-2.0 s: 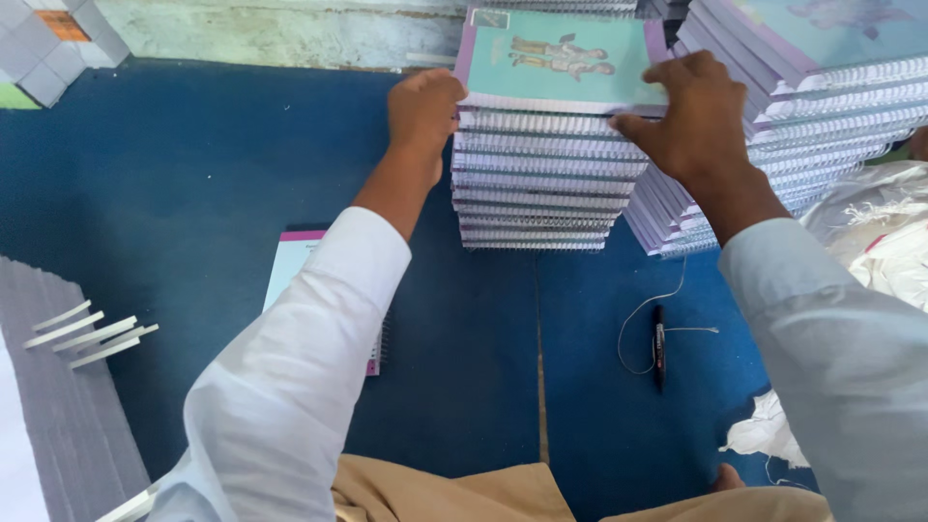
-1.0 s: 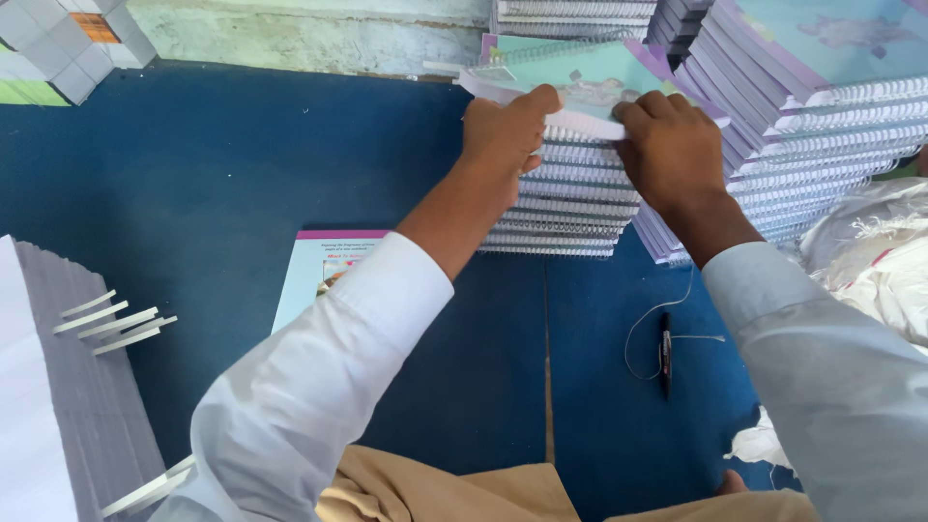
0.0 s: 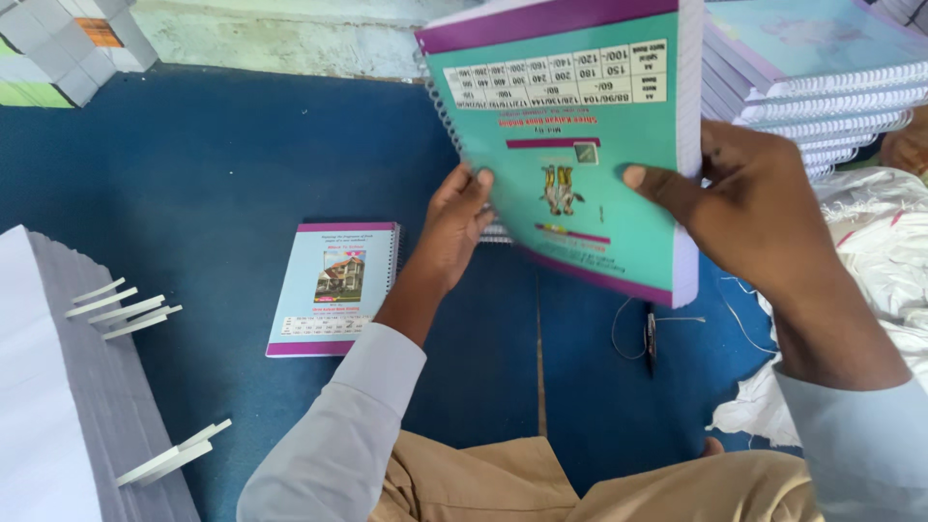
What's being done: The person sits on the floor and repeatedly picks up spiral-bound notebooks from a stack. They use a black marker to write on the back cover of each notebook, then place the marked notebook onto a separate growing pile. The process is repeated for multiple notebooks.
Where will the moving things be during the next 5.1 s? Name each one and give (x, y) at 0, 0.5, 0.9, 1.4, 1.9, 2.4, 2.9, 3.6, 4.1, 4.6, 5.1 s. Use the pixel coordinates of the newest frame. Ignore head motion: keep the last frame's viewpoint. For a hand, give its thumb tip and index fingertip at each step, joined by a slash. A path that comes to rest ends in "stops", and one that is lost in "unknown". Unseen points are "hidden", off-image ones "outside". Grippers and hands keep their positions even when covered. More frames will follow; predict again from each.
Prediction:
teal spiral notebook: (566, 145) (546, 281) (536, 332) (533, 345) stops
black marker: (650, 341) (650, 341) (650, 341) (650, 341) (650, 341) (646, 327) (664, 274) (560, 285) (551, 290) (556, 290) (607, 287)
left hand: (487, 169)/(503, 155) (486, 266)/(485, 258) (492, 316)/(476, 309) (495, 333)/(477, 332) stops
right hand: (638, 181)/(636, 159) (596, 278)/(593, 275) (577, 316)/(577, 321) (569, 332)/(577, 338) (643, 320)/(661, 339) (644, 344)/(664, 361) (650, 273)/(653, 269) (542, 288)/(538, 285) (531, 291)/(529, 288) (536, 288)/(533, 285) (600, 274)/(600, 303)

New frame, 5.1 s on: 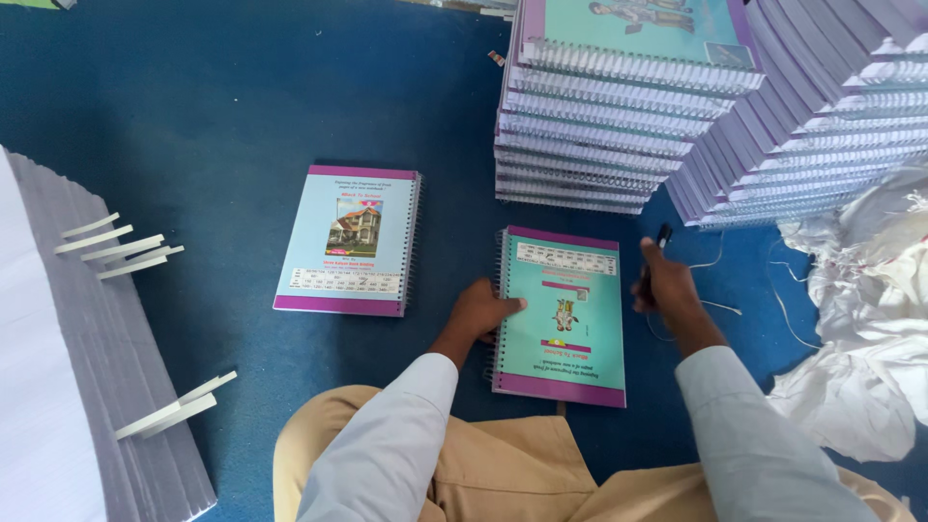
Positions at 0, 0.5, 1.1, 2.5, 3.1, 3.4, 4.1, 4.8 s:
teal spiral notebook: (561, 315) (562, 317) (545, 308) (418, 240) (335, 230) stops
black marker: (654, 258) (659, 302) (642, 302) stops
left hand: (525, 303)/(500, 297) (522, 302)/(506, 297) (504, 287)/(490, 282) (373, 238)/(360, 212) (291, 233)/(271, 206) (288, 241)/(261, 214) stops
right hand: (646, 242)/(642, 275) (647, 297)/(665, 332) (590, 287)/(602, 320) (465, 248)/(468, 241) (384, 237)/(392, 230) (378, 241)/(386, 231) (382, 243)/(404, 233) (379, 243)/(395, 234)

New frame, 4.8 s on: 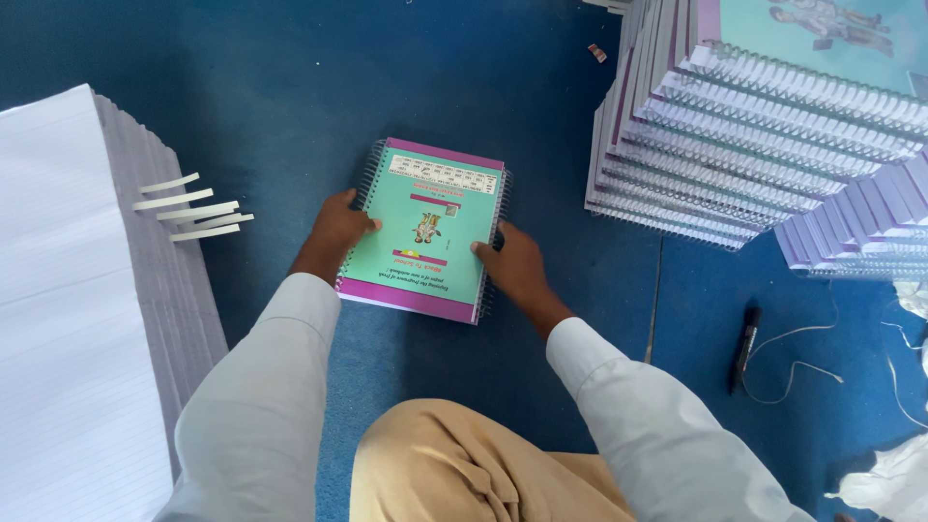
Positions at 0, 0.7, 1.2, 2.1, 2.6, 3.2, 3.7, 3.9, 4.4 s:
teal spiral notebook: (819, 38) (819, 38) (819, 38) (819, 38) (820, 36) (836, 69) (825, 90) (831, 97) (763, 191)
left hand: (376, 224)/(349, 191) (374, 219)/(355, 198) (495, 163)/(488, 140) (843, 81)/(783, 103) (829, 68)/(805, 102) (878, 125)/(844, 162) (852, 234)/(828, 199) (769, 231)/(706, 189) (762, 227)/(711, 181)
right hand: (475, 245)/(490, 236) (479, 245)/(495, 228) (629, 232)/(638, 214) (919, 171)/outside (903, 172)/outside (884, 185)/outside outside outside outside

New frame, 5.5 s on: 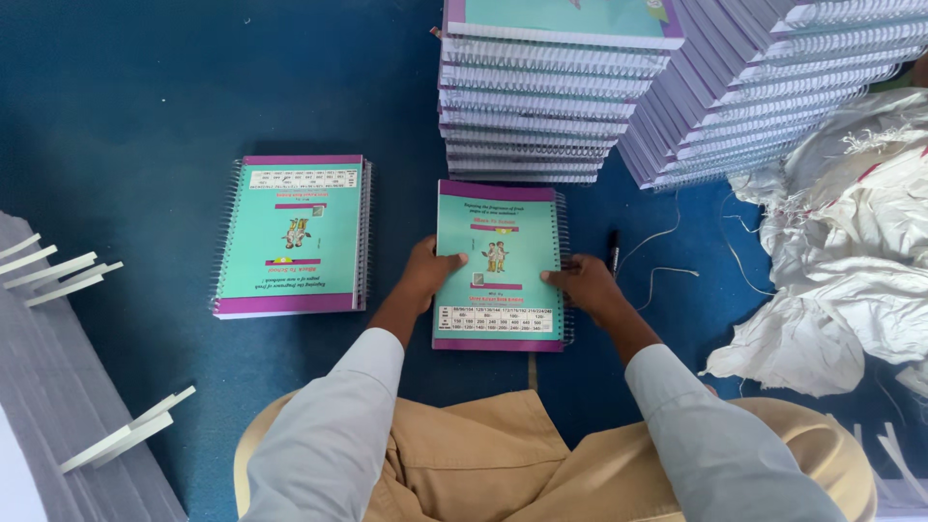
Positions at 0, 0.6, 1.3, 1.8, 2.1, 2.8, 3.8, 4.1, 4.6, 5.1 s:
black marker: (612, 258) (612, 258) (610, 263) (644, 269) (631, 234) (604, 284) (567, 312) (570, 306) (605, 268) (599, 288)
left hand: (465, 257)/(457, 241) (465, 254)/(455, 246) (461, 263)/(447, 242) (460, 264)/(446, 243) (460, 264)/(445, 242) (463, 266)/(448, 247) (473, 285)/(445, 255) (473, 283)/(446, 252) (470, 283)/(450, 252) (457, 268)/(444, 251)
right hand: (540, 274)/(562, 263) (595, 261)/(606, 272) (609, 267)/(621, 283) (642, 259)/(673, 256) (634, 240)/(632, 249) (580, 270)/(580, 275) (531, 315)/(526, 308) (538, 305)/(533, 304) (583, 272)/(604, 302) (594, 272)/(614, 298)

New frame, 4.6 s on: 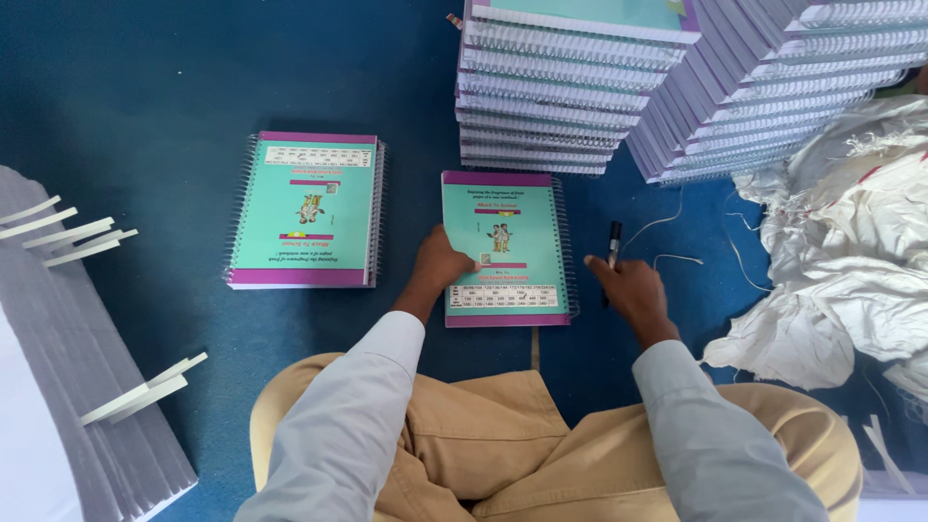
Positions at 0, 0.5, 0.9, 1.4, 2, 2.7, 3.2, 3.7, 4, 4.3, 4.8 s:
teal spiral notebook: (505, 246) (504, 246) (504, 244) (500, 252) (456, 232) (308, 182) (299, 197) stops
black marker: (610, 258) (603, 277) stops
left hand: (477, 268)/(458, 237) (465, 252)/(453, 235) (462, 252)/(453, 236) (455, 254)/(450, 242) (411, 229)/(404, 212) (260, 184)/(253, 169) (249, 196)/(245, 180) (249, 191)/(246, 177) (245, 190)/(237, 173) (259, 193)/(250, 182) (258, 194)/(249, 184)
right hand: (589, 261)/(607, 292) (599, 262)/(617, 288) (565, 242)/(565, 251) (557, 257)/(558, 255) (519, 236)/(522, 228) (373, 191)/(386, 182) (358, 204)/(368, 197) (363, 206)/(390, 185) (362, 204)/(375, 201) (362, 203)/(373, 216) (362, 203)/(373, 214)

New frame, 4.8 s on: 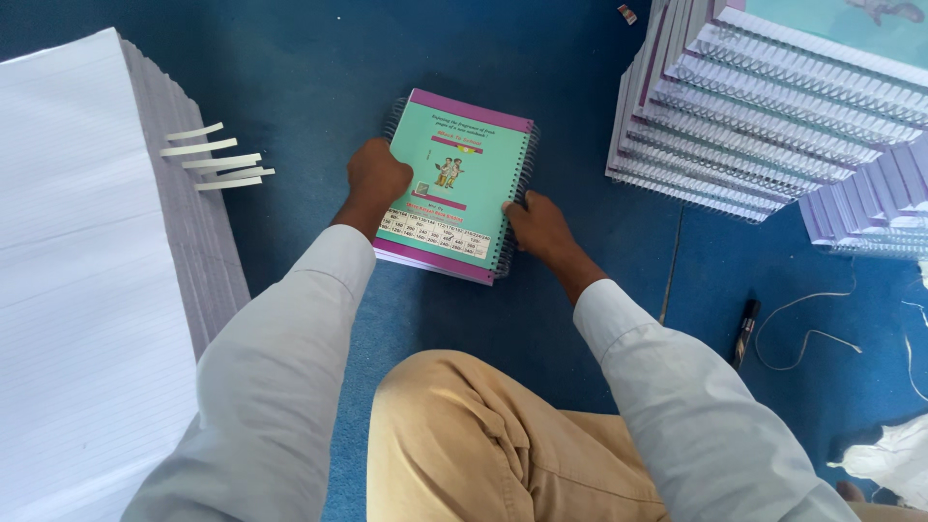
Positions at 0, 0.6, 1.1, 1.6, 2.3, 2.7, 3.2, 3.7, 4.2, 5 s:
left hand: (404, 168)/(397, 155) (401, 173)/(392, 160) (429, 162)/(423, 145) (639, 97)/(640, 61) (720, 42)/(738, 30) (732, 40)/(738, 37) (739, 42)/(734, 48) (765, 9)/(720, 22) (822, 62)/(795, 68) (760, 142)/(751, 143)
right hand: (507, 201)/(511, 214) (507, 202)/(514, 216) (532, 192)/(561, 179) (700, 175)/(709, 167) outside outside outside outside (920, 123)/outside (891, 107)/(892, 85)

